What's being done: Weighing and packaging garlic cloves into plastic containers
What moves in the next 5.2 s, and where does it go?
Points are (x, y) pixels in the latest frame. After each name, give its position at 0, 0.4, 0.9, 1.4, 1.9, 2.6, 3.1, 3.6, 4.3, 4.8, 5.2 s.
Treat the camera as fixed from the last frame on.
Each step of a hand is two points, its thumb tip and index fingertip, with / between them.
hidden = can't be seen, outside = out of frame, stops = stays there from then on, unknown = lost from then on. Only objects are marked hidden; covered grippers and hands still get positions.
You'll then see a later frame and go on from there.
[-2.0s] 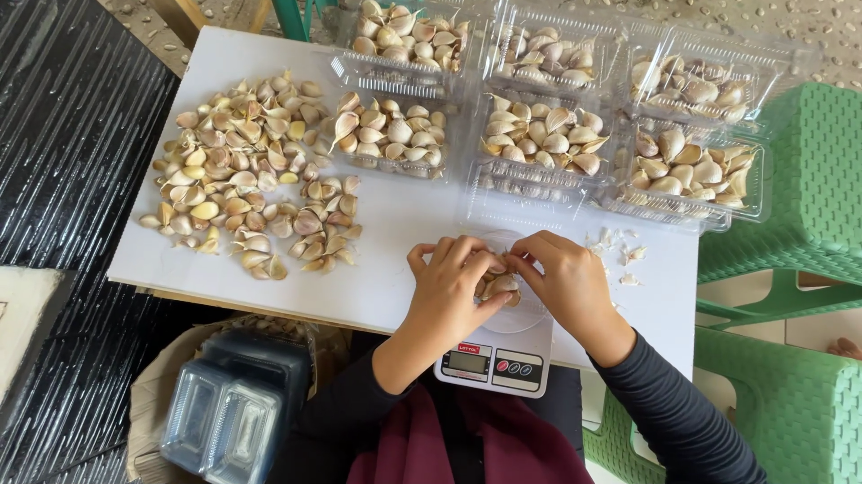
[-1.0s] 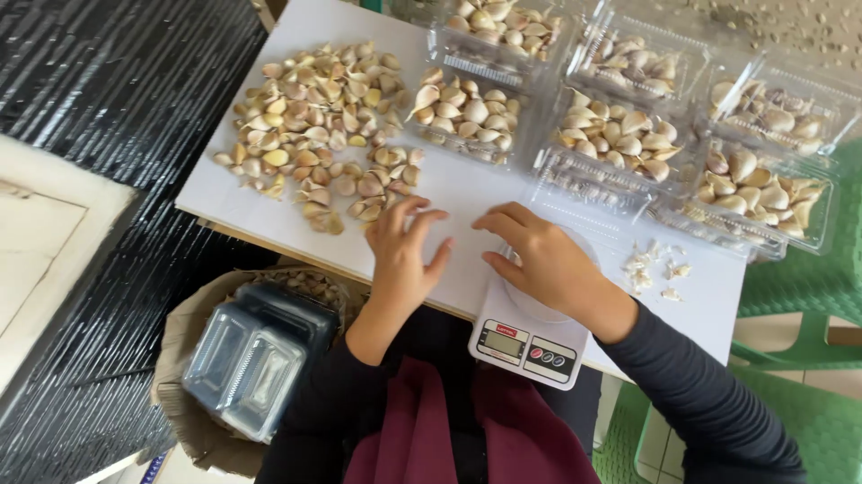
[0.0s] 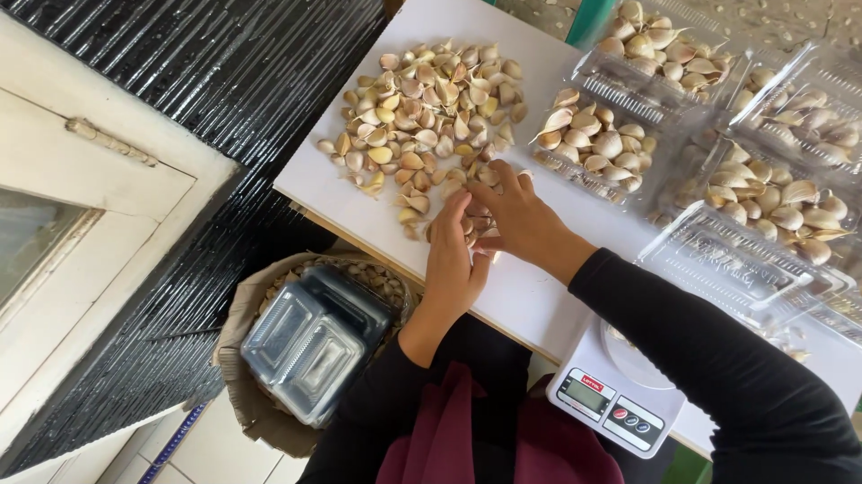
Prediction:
handful of garlic cloves: (478, 215) (479, 216) (486, 214) (500, 214) (534, 201) (637, 295) (734, 342) (742, 351) (730, 340) (763, 351) (762, 357)
left hand: (479, 250)/(468, 194) (469, 245)/(469, 195) (487, 242)/(472, 195) (501, 243)/(483, 201) (530, 266)/(496, 207) (636, 321)/(603, 263) (740, 362)/(751, 359) (760, 368)/(817, 367) (734, 360)/(762, 362) (706, 342)/(719, 350) (712, 329)/(730, 331)
right hand: (485, 248)/(475, 192) (488, 234)/(477, 201) (494, 222)/(481, 207) (502, 208)/(495, 203) (520, 205)/(513, 196) (625, 272)/(614, 261) (749, 318)/(745, 307) (756, 320)/(737, 314) (728, 344)/(738, 338) (743, 352)/(752, 346) (751, 360)/(752, 353)

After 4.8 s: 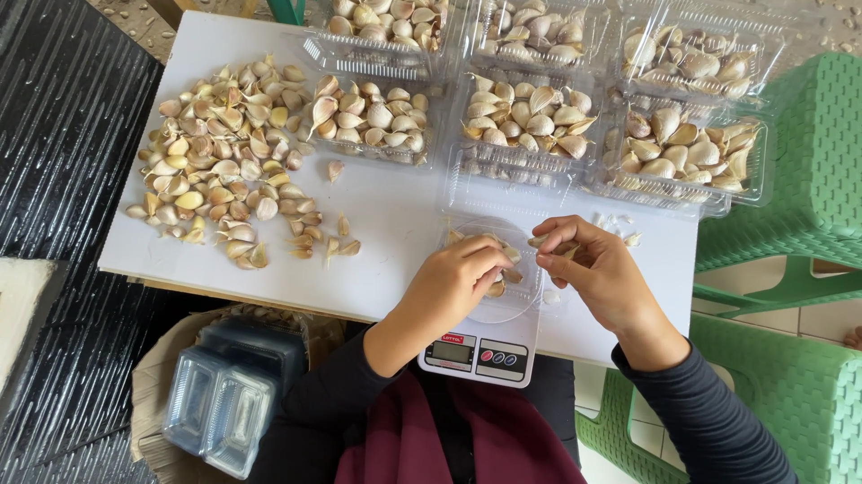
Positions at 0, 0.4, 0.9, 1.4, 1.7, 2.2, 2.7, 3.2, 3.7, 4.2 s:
handful of garlic cloves: (562, 251) (561, 258) (548, 272) (547, 259) (532, 257) (541, 240) (545, 251) (533, 248) (536, 249) (538, 257)
left hand: (495, 265)/(503, 268) (488, 252)/(498, 248) (501, 272)/(501, 263) (506, 289)/(501, 283) (486, 270)/(489, 264) (501, 285)/(498, 284) (508, 290)/(499, 276) (516, 303)/(511, 287) stops
right hand: (538, 260)/(543, 252) (546, 265)/(544, 258) (533, 272)/(526, 255) (534, 265)/(520, 255) (524, 259)/(509, 253) (518, 245)/(518, 232) (537, 267)/(519, 237) (516, 253)/(506, 234) (508, 247)/(509, 231) (532, 259)/(526, 252)

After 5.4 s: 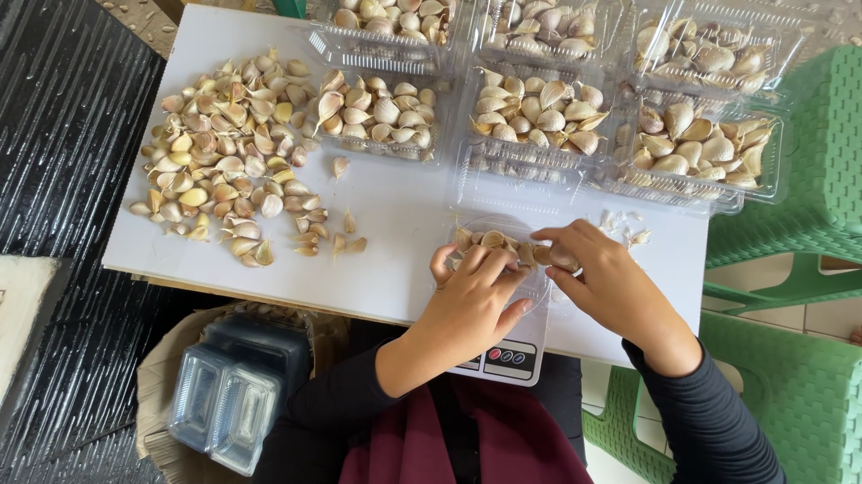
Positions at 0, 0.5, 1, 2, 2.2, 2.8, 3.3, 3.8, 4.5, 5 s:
handful of garlic cloves: (555, 257) (555, 269) (545, 275) (569, 264) (571, 266) (550, 288) (548, 281) (516, 268) (498, 264) (498, 264)
left hand: (525, 301)/(519, 277) (524, 295)/(525, 281) (526, 299)/(522, 282) (533, 310)/(532, 286) (532, 307)/(531, 284) (525, 307)/(518, 286) (522, 317)/(522, 283) (507, 299)/(506, 287) (495, 284)/(500, 279) (462, 281)/(465, 273)
right hand: (550, 266)/(547, 253) (553, 287)/(548, 259) (550, 289)/(545, 265) (569, 275)/(558, 255) (570, 273)/(558, 256) (542, 298)/(530, 291) (554, 288)/(535, 278) (525, 283)/(531, 273) (525, 288)/(522, 276) (513, 278)/(511, 266)

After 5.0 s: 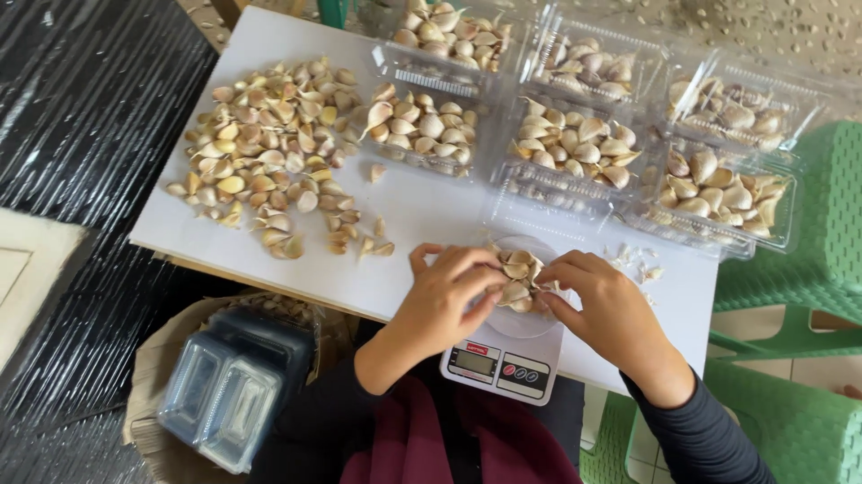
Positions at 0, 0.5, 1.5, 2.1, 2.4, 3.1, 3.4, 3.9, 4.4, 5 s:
handful of garlic cloves: hidden (282, 165) (274, 168) (286, 187) (281, 191) (296, 193) (294, 181) (301, 152) (355, 184) (366, 193)
handful of garlic cloves: hidden hidden hidden hidden hidden hidden hidden (315, 205) (334, 206) (344, 196)
left hand: (496, 293)/(500, 285) (309, 212)/(292, 193) (298, 202)/(253, 172) (324, 213)/(253, 172) (328, 213)/(257, 171) (330, 211)/(261, 173) (326, 209)/(261, 174) (331, 217)/(286, 178) (380, 226)/(333, 177) (362, 215)/(346, 192)
right hand: (543, 297)/(542, 285) (391, 267)/(373, 223) (283, 189)/(273, 160) (289, 210)/(285, 177) (293, 228)/(282, 184) (303, 214)/(291, 187) (302, 199)/(290, 178) (309, 178)/(295, 156) (345, 175)/(344, 167) (363, 188)/(362, 177)

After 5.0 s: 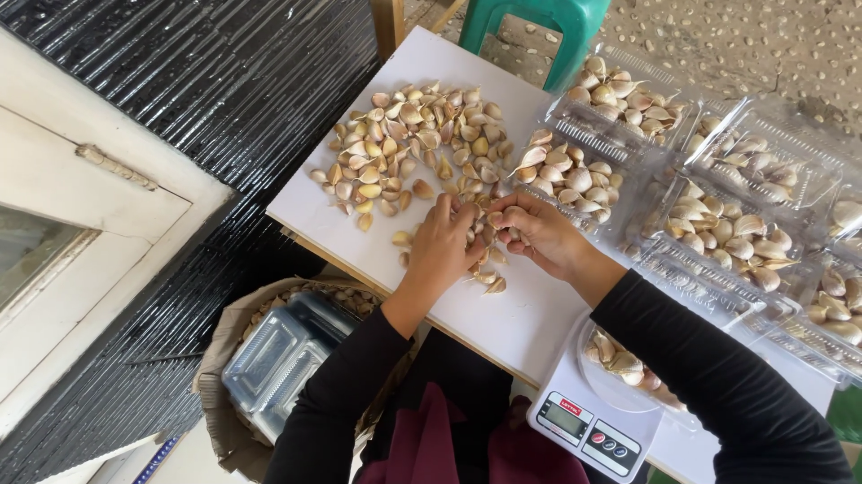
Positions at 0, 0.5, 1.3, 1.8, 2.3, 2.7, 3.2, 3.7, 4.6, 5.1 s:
handful of garlic cloves: (505, 229) (521, 237) (620, 311) (672, 366) (742, 393) (713, 400) (719, 403) (738, 393) (715, 391) (688, 382)
handful of garlic cloves: (467, 222) (454, 202) (568, 277) (645, 328) (639, 319) (642, 319) (657, 328) (660, 346) (646, 342) (639, 339)
left hand: (476, 242)/(471, 218) (480, 202)/(461, 186) (556, 244)/(559, 246) (638, 292)/(635, 296) (642, 284)/(642, 287) (661, 299)/(654, 296) (683, 344)/(677, 333) (689, 364)/(687, 348) (674, 356)/(671, 341) (665, 354)/(662, 340)
right hand: (495, 220)/(492, 209) (508, 220)/(503, 215) (616, 293)/(610, 287) (637, 369)/(650, 344) (714, 396)/(722, 378) (699, 397)/(704, 392) (707, 403)/(701, 397) (712, 387)/(713, 363) (705, 396)/(685, 350) (680, 381)/(673, 361)

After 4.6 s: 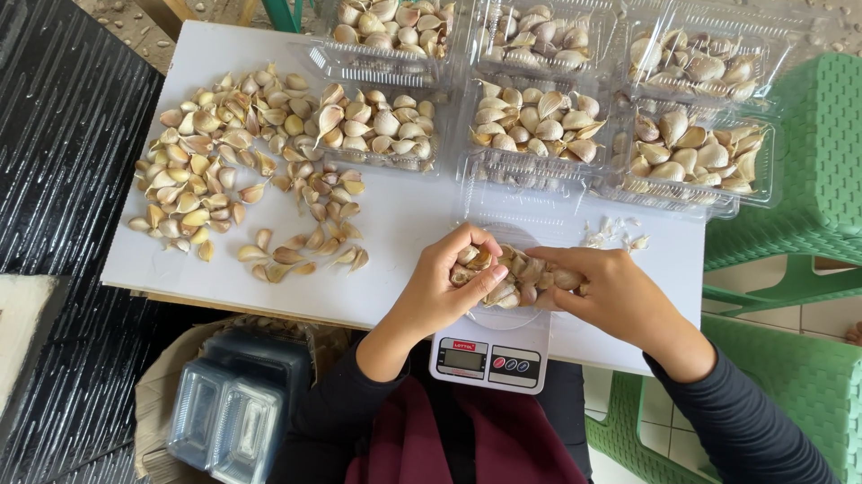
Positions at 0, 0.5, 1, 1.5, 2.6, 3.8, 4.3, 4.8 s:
handful of garlic cloves: (566, 280) (545, 280) (541, 275) (536, 278) (569, 260) (551, 272) stops
right hand: (558, 288)/(531, 251) (540, 282)/(527, 266) (544, 274)/(533, 266) (534, 279)/(531, 273) (556, 268)/(556, 248) (531, 288)/(533, 252) (559, 273)/(543, 256) (550, 272)/(545, 261)

